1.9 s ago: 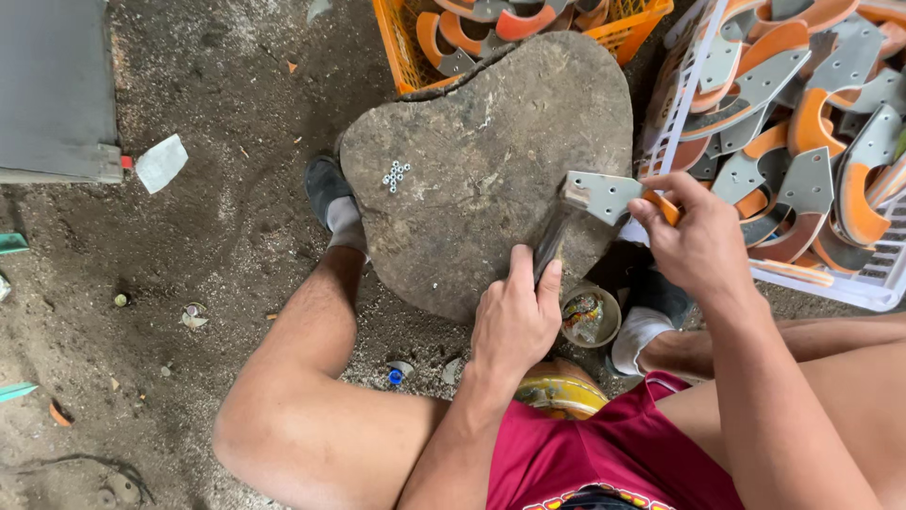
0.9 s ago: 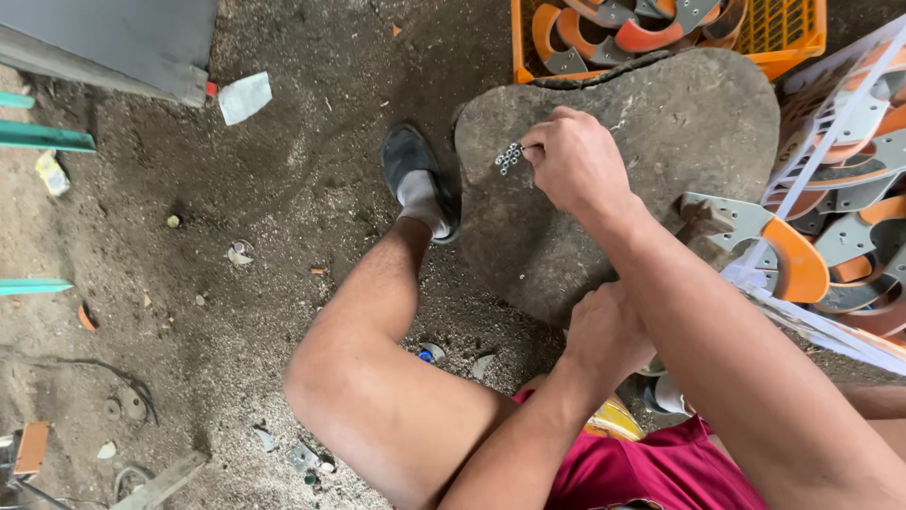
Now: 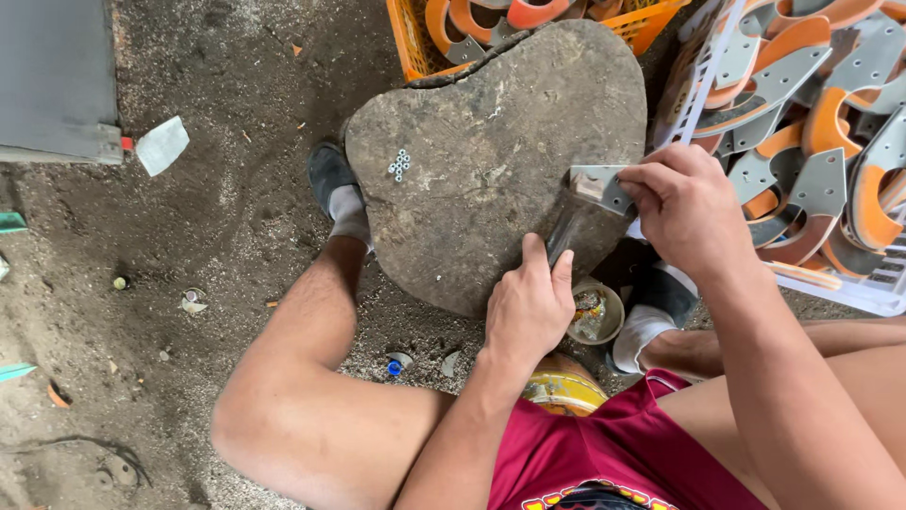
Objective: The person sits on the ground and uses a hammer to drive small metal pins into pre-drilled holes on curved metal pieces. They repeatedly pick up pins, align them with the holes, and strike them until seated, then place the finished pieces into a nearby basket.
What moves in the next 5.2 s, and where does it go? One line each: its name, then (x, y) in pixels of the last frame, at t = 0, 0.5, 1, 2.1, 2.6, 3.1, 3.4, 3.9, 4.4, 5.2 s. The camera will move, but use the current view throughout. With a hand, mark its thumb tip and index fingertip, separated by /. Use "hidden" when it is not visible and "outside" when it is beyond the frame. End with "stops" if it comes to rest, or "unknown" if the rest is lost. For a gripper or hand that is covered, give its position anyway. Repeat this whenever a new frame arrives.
hammer: (563, 227) (563, 225) (563, 226) (607, 217) (607, 210) (599, 219) (581, 220) (608, 206) (599, 209) (581, 220)
curved metal piece with orange pad: (620, 188) (620, 189) (617, 187) (640, 183) (639, 182) (639, 185) (645, 179) (657, 188) (657, 188) (625, 179)
small metal pin: hidden hidden hidden hidden hidden hidden hidden (410, 154) (422, 158) (615, 196)
left hand: (567, 252)/(539, 242) (566, 253)/(541, 248) (567, 252)/(541, 247) (605, 253)/(579, 246) (608, 238)/(581, 224) (604, 245)/(576, 238) (584, 250)/(555, 244) (598, 277)/(584, 275) (594, 278)/(584, 269) (583, 250)/(554, 248)
right hand: (631, 188)/(624, 177) (629, 189)/(621, 171) (631, 194)/(615, 177) (655, 193)/(664, 179) (657, 195)/(664, 179) (659, 196)/(666, 181) (659, 185)/(667, 168) (429, 158)/(411, 143) (442, 158)/(435, 154) (645, 218)/(625, 198)

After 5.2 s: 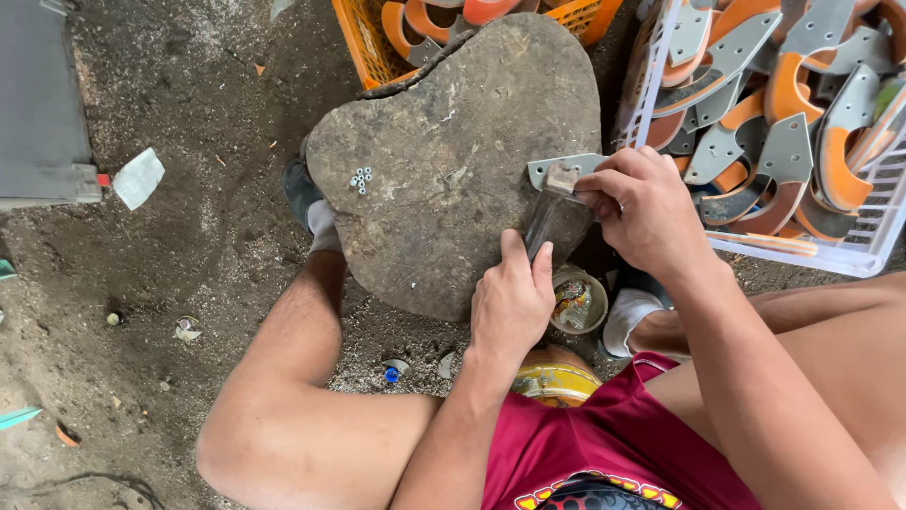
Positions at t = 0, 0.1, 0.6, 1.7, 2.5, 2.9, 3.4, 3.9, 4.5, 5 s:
hammer: (544, 215) (543, 216) (540, 216) (580, 223) (558, 201) (555, 204) (562, 238) (565, 237) (559, 235) (544, 221)
curved metal piece with orange pad: (583, 170) (585, 171) (598, 171) (604, 166) (621, 179) (621, 179) (586, 187) (603, 189) (616, 176) (616, 179)
small metal pin: hidden hidden hidden hidden (377, 172) (386, 180) (561, 171) (552, 177) (554, 176) hidden
left hand: (547, 246)/(520, 246) (547, 246)/(520, 245) (545, 248)/(518, 247) (566, 265)/(542, 245) (562, 270)/(548, 266) (562, 272)/(550, 260) (558, 266)/(533, 267) (558, 267)/(533, 268) (556, 262)/(531, 266) (552, 285)/(533, 272)
right hand: (607, 207)/(584, 189) (606, 207)/(583, 189) (613, 176)/(621, 148) (622, 181)/(626, 153) (391, 170)/(384, 158) (403, 176)/(401, 171) (577, 172)/(573, 158) (562, 180)/(560, 165) (614, 176)/(638, 172) (608, 181)/(627, 190)

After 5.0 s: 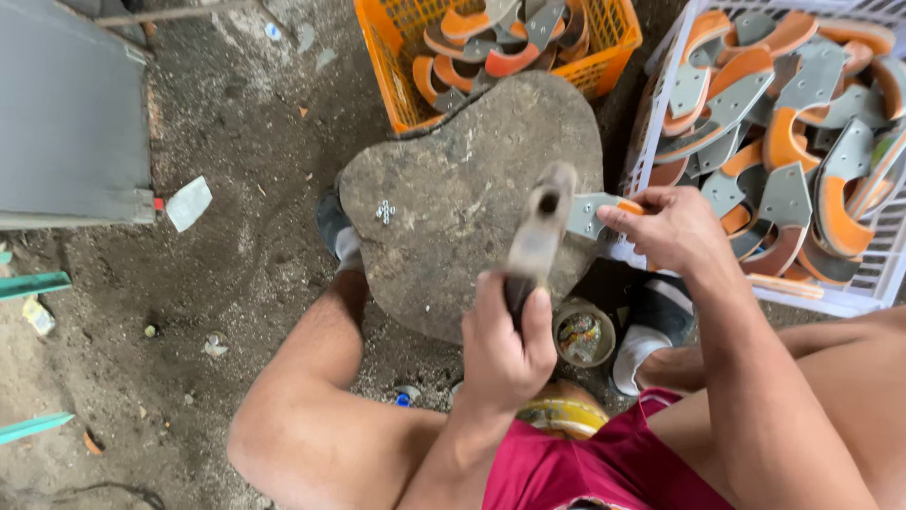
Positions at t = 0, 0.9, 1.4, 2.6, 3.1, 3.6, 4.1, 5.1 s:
hammer: (537, 241) (535, 248) (534, 259) (503, 249) (517, 248) (541, 252) (542, 246) (541, 243)
curved metal piece with orange pad: (609, 211) (604, 216) (618, 202) (461, 45) stops
curved metal piece with dark arm: (719, 116) (719, 116) (719, 116) (724, 118) (613, 215) (611, 207) (603, 202) (521, 216)
left hand: (541, 297)/(526, 286) (539, 279)/(520, 276) (536, 283)/(527, 289) (523, 275)/(516, 286) (530, 273)/(523, 280) (548, 279)/(530, 277) stops
right hand: (601, 212)/(620, 222) (602, 217)/(623, 228) (616, 211)/(621, 206) (685, 136)/(744, 122) (637, 212)/(630, 194) (620, 215)/(617, 196) (618, 199)/(621, 177) (508, 176)/(510, 166)

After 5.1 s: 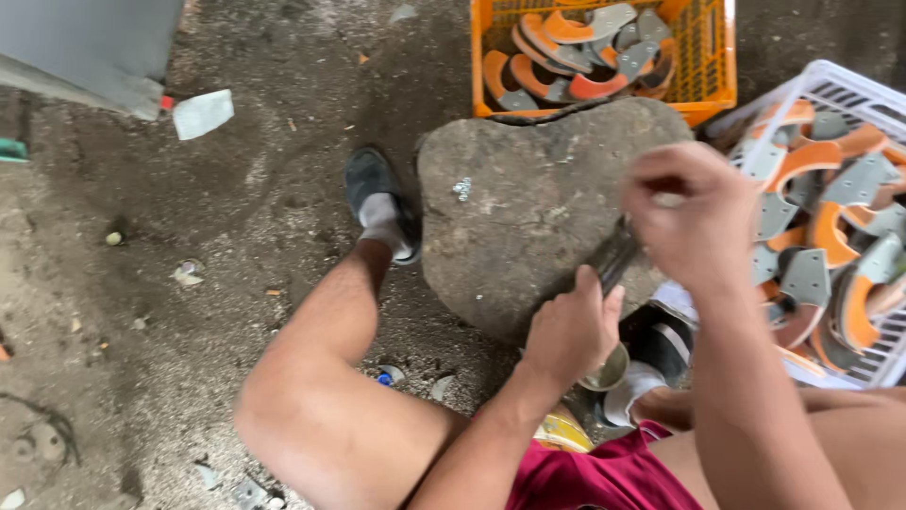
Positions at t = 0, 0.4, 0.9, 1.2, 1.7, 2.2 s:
hammer: (617, 258) (617, 258) (616, 257) (616, 258) (670, 254) (659, 230)
curved metal piece with dark arm: (630, 227) (666, 231) (665, 233) (682, 234) stops
small metal pin: (654, 198) (672, 223) (668, 226) hidden hidden hidden
left hand: (616, 294)/(589, 284) (616, 287)/(585, 274) (616, 288)/(586, 275) (616, 290)/(585, 277) (663, 300)/(639, 290) (655, 281)/(633, 262)
right hand: (630, 182)/(635, 173) (681, 235)/(681, 221) (688, 239)/(674, 224) (699, 231)/(704, 210) (703, 241)/(703, 238) (699, 241)/(701, 235)

